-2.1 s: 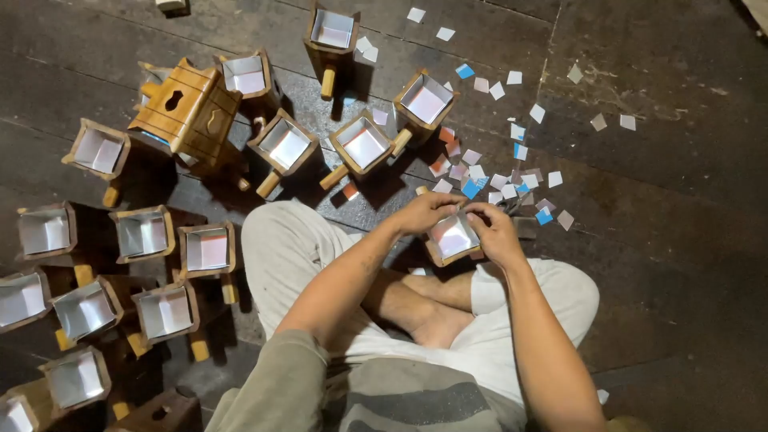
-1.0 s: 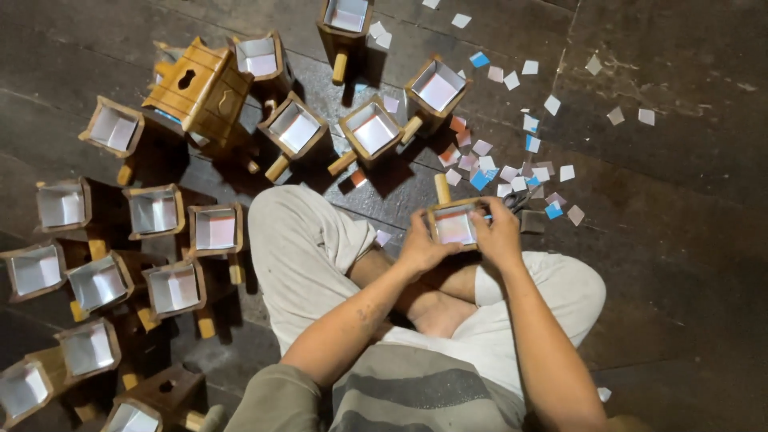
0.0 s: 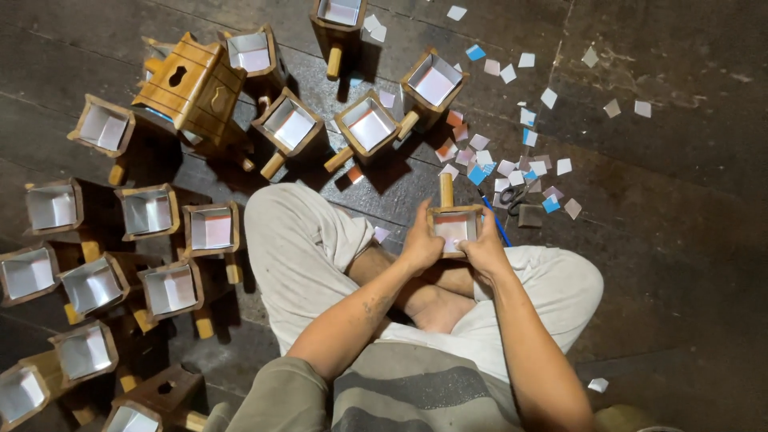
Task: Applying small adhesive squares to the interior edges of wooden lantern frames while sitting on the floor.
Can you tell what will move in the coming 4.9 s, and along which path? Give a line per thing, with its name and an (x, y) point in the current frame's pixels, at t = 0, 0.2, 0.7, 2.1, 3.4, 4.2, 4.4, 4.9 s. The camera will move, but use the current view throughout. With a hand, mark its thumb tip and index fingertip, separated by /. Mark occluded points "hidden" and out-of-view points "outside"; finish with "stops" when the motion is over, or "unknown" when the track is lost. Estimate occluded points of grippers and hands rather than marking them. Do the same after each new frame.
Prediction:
wooden lantern frame with peg handle: (455, 229) (453, 228) (451, 226) (451, 225) (453, 228) (450, 233) (452, 236) (492, 232)
left hand: (443, 242)/(432, 197) (445, 240)/(435, 200) (450, 247)/(427, 197) (441, 221)/(432, 199) (458, 249)/(436, 195) (442, 234)/(439, 204) (440, 235)/(437, 205) (486, 232)/(475, 187)
right hand: (456, 246)/(475, 205) (453, 241)/(467, 204) (454, 238)/(470, 201) (461, 217)/(476, 191) (465, 231)/(470, 205) (453, 219)/(454, 204) (457, 219)/(465, 215) (503, 214)/(512, 212)

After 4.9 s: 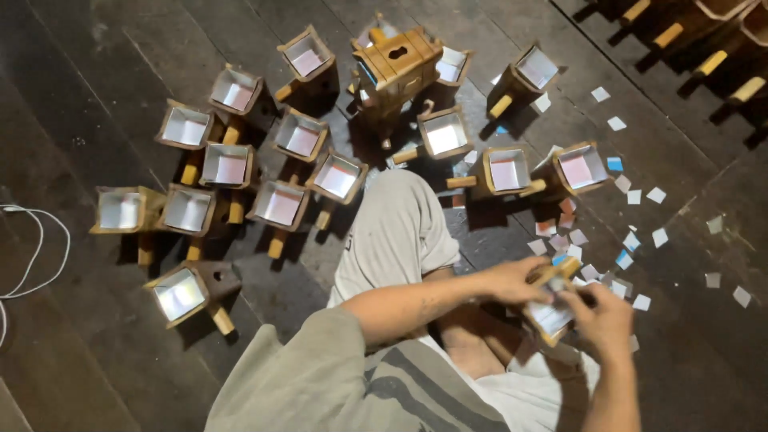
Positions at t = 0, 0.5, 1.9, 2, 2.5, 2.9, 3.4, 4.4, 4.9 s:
wooden lantern frame with peg handle: (552, 304) outside outside stops
wooden lantern frame with peg handle: (504, 173) (538, 221) (514, 247) (513, 254) (523, 261) (524, 256) (535, 259) stops
blue and white folded paper liner: (506, 170) (542, 220) (518, 244) (518, 252) (530, 259) (532, 254) (583, 277) (565, 321) (559, 323)
left hand: (551, 301)/(550, 258) (537, 218)/(550, 189) (503, 233)/(506, 212) (509, 232)/(503, 214) (511, 234)/(506, 232) (512, 234)/(506, 226) (536, 296)/(571, 259) (538, 361)/(550, 306) (538, 358)/(548, 312)
right hand: (562, 294)/(571, 296) outside (528, 251)/(540, 244) (534, 257)/(542, 249) (523, 259)/(561, 254) (544, 260)/(552, 265) (582, 291)/(577, 299) (551, 334)/(572, 328) (560, 338)/(561, 334)

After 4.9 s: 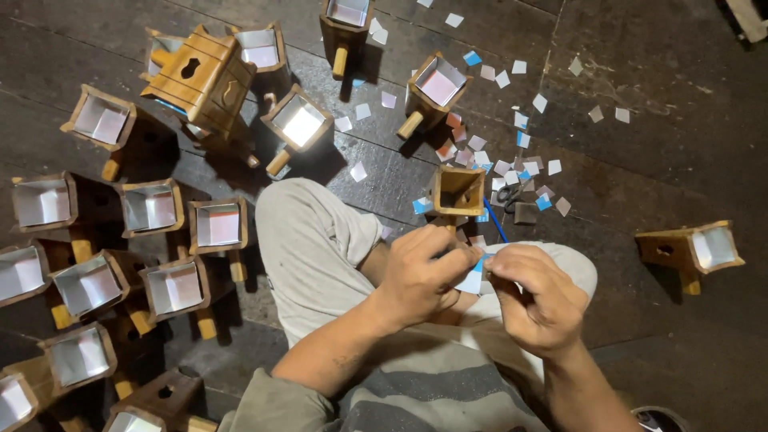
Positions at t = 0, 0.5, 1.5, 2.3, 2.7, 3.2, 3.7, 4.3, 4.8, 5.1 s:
blue and white folded paper liner: (474, 274) (483, 278) (469, 271) (477, 255) (484, 259) (484, 267) (489, 268) (494, 261) (491, 257) (503, 264)
left hand: (477, 306)/(476, 251) (492, 301)/(481, 257) (443, 272)/(467, 252) (451, 255)/(478, 241) (455, 260)/(484, 242) (463, 259)/(485, 252) (468, 265)/(484, 259) (475, 251)/(487, 249) (465, 271)/(485, 244) (506, 274)/(500, 250)
right hand: (497, 269)/(495, 267) (496, 284)/(508, 270) (489, 279)/(495, 279) (497, 261)/(511, 250) (490, 267)/(515, 237) (497, 261)/(503, 251) (505, 264)/(503, 261) (505, 265)/(511, 263) (500, 267)/(509, 248) (539, 270)/(521, 252)

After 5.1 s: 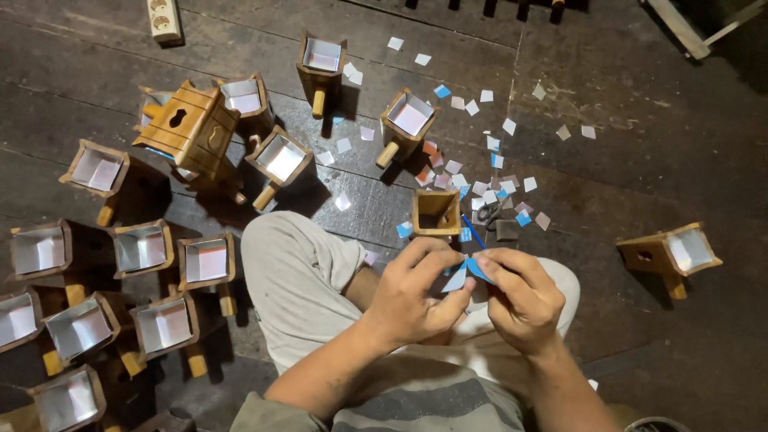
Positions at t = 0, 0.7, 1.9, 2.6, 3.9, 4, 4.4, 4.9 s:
blue and white folded paper liner: (467, 272) (480, 292) (485, 306) (487, 308) (480, 289) (479, 289) (486, 279) (484, 294)
left hand: (467, 281)/(460, 258) (467, 298)/(470, 287) (478, 334)/(476, 313) (482, 328)/(477, 321) (474, 303)/(466, 279) (474, 303)/(466, 284) (490, 337)/(468, 304) (470, 280)/(472, 285)
right hand: (504, 277)/(483, 260) (503, 293)/(493, 285) (508, 307)/(502, 295) (509, 305)/(502, 296) (515, 285)/(501, 278) (519, 291)/(501, 280) (518, 276)/(507, 276) (510, 298)/(500, 289)

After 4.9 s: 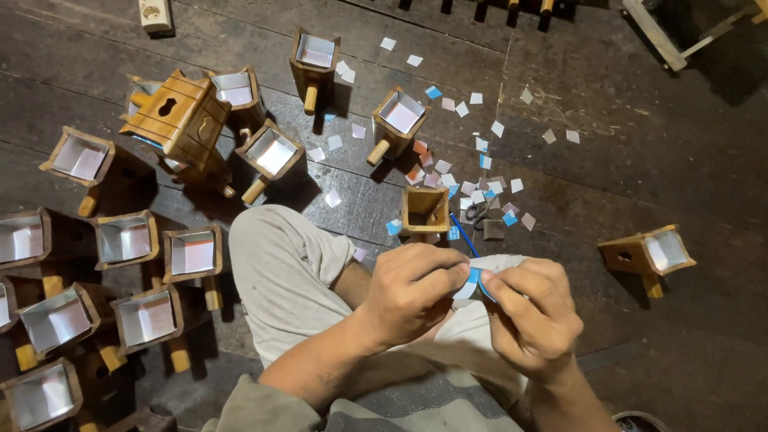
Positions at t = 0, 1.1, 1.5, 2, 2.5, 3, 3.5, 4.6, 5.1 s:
blue and white folded paper liner: (473, 283) (476, 265) (468, 272) (472, 278) (469, 284) (462, 285) (465, 282) (442, 245) (445, 246)
left hand: (459, 269)/(461, 274) (438, 262)/(460, 242) (461, 259)/(470, 244) (461, 258)/(475, 252) (459, 265)/(469, 259) (444, 272)/(464, 263) (472, 311)/(468, 258) (411, 253)/(442, 225) (417, 251)/(442, 225)
right hand: (498, 288)/(488, 279) (516, 281)/(516, 261) (482, 273)/(483, 272) (480, 276)/(497, 266) (478, 286)/(498, 269) (484, 287)/(480, 292) (481, 286)/(486, 278) (502, 265)/(511, 237) (486, 259)/(500, 263)

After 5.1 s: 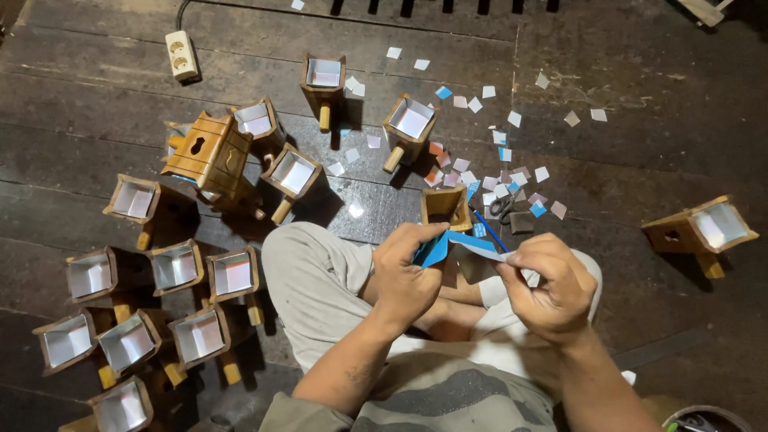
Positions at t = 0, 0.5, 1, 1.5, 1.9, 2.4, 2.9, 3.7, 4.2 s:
blue and white folded paper liner: (456, 247) (448, 259) (456, 263) (464, 266) (481, 273) (478, 293) (476, 292) (480, 286) (478, 284)
left hand: (430, 255)/(450, 227) (439, 261)/(454, 237) (457, 268)/(465, 246) (455, 271)/(450, 236) (458, 280)/(467, 255) (474, 310)/(468, 289) (469, 307)/(460, 273) (471, 297)/(466, 258) (466, 300)/(456, 260)
right hand: (498, 257)/(512, 259) (469, 254)/(463, 250) (488, 256)/(473, 255) (506, 272)/(487, 265) (502, 276)/(493, 272) (508, 303)/(500, 289) (515, 313)/(500, 290) (517, 290)/(500, 282) (520, 290)/(504, 284)

